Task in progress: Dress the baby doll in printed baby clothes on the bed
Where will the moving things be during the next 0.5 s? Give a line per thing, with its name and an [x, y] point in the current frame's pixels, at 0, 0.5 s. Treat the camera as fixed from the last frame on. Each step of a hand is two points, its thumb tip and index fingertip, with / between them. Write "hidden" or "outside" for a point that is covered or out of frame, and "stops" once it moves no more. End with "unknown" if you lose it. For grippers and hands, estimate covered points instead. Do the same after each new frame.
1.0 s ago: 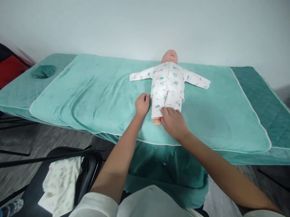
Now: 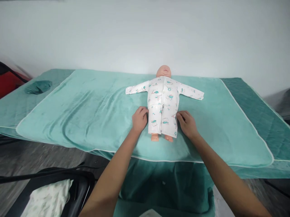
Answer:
left hand: [143, 113]/[148, 113] [134, 99]/[133, 90]
right hand: [178, 113]/[177, 115] [200, 97]/[204, 94]

